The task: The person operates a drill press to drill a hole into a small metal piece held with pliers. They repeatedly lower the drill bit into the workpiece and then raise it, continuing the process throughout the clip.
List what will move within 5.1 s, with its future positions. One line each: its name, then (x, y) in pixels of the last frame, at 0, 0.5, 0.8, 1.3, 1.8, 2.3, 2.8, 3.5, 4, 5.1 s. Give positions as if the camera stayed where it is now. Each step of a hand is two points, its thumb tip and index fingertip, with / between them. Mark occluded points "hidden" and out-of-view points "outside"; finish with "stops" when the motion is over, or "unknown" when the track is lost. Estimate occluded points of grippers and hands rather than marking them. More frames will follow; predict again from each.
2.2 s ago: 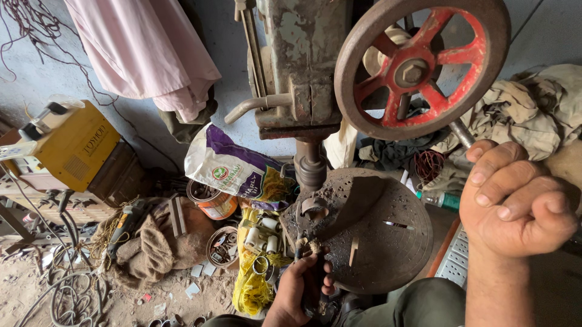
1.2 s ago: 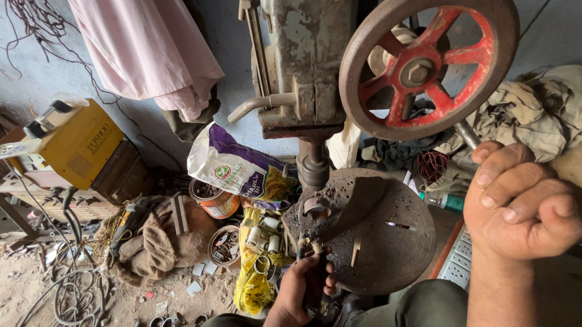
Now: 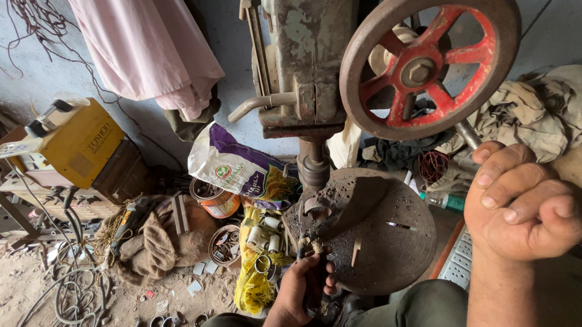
steel drill press feed lever: (469, 135) (469, 136) (469, 136) (470, 136) (470, 136) (470, 136) (468, 136) (476, 136) (471, 145) (483, 150)
right hand: (559, 201)/(508, 222) (562, 200)/(510, 221) (560, 201)/(509, 222) (561, 201)/(511, 221) (560, 200)/(510, 222) (559, 201)/(510, 222) (556, 200)/(508, 221) (523, 197)/(515, 203) (520, 197)/(516, 222) (511, 210)/(513, 226)

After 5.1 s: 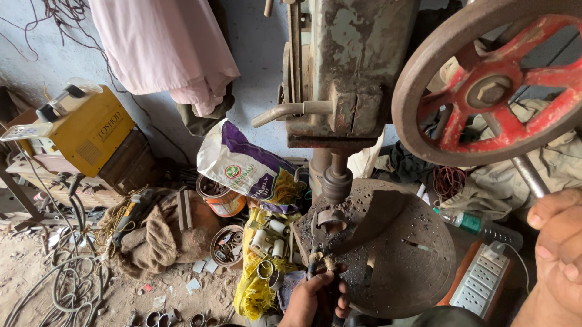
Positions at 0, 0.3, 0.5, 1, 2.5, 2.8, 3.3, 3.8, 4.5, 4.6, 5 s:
right hand: (563, 248)/(561, 265) (564, 250)/(560, 266) (567, 255)/(564, 270) (577, 267)/(571, 272) (564, 254)/(567, 270) (562, 255)/(566, 271) (563, 263)/(567, 275) outside/(571, 275) (572, 268)/(566, 276) (572, 268)/(566, 277) (579, 274)/(563, 277)

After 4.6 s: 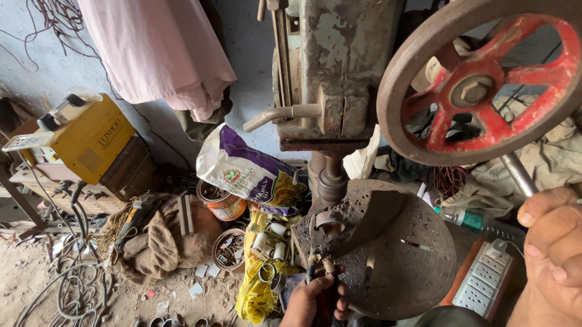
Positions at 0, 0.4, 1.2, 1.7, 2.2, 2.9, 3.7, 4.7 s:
steel drill press feed lever: (519, 174) (518, 174) (516, 174) (529, 181) (524, 177) (522, 176) (519, 179) (531, 180)
right hand: (568, 267)/(563, 276) (575, 272)/(559, 276) outside/(561, 274) outside/(565, 275) outside/(566, 274) outside/(562, 273) outside/(564, 275) outside/(567, 270)

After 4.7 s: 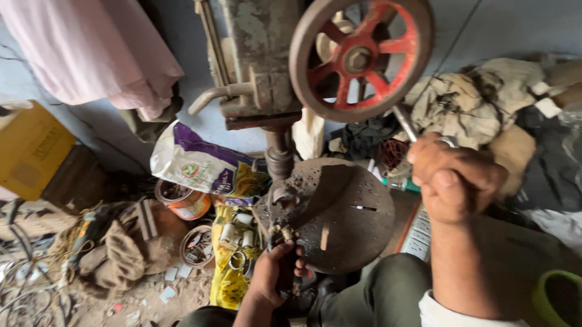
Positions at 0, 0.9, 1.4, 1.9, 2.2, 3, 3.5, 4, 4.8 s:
right hand: (446, 176)/(438, 188) (443, 171)/(435, 188) (440, 168)/(432, 184) (432, 166)/(429, 183) (433, 166)/(428, 183) (441, 172)/(432, 189) stops

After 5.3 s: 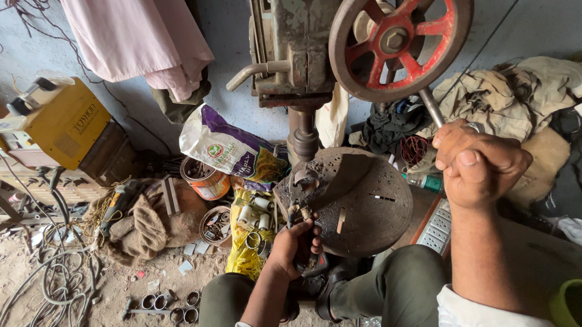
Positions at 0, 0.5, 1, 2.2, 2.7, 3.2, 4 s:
steel drill press feed lever: (432, 109) (432, 108) (433, 108) (432, 110) (432, 110) (433, 112) (444, 110)
left hand: (307, 222)/(315, 218) (308, 222)/(315, 219) (307, 221)/(312, 221) (310, 222)/(312, 222) (311, 223)/(314, 221) (311, 223)/(313, 222) (308, 226)/(309, 229)

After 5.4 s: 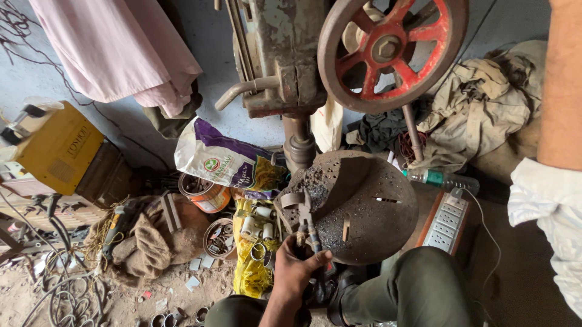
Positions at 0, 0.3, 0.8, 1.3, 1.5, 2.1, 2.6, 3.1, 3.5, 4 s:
dark-handled pliers: (307, 231) (314, 228) (320, 229) stops
small metal ring workpiece: (292, 202) (299, 196) stops
steel drill press feed lever: (412, 131) (410, 131) (404, 130) (404, 131) (403, 131) (402, 129) (401, 129) (398, 129) stops
left hand: (329, 253)/(313, 238) (328, 249)/(317, 228) (326, 236)/(334, 235) (318, 226)/(338, 229) (317, 227)/(337, 230) (322, 225)/(340, 229) (322, 225)/(339, 229) (320, 226)/(339, 229) stops
right hand: (558, 3)/(553, 28) (553, 2)/(551, 26) (541, 0)/(540, 21) (533, 4)/(532, 22) (532, 6)/(531, 24) (523, 11)/(522, 26) (520, 14)/(520, 27) (522, 17)/(522, 29) (521, 27)/(528, 46) (518, 29)/(529, 45)

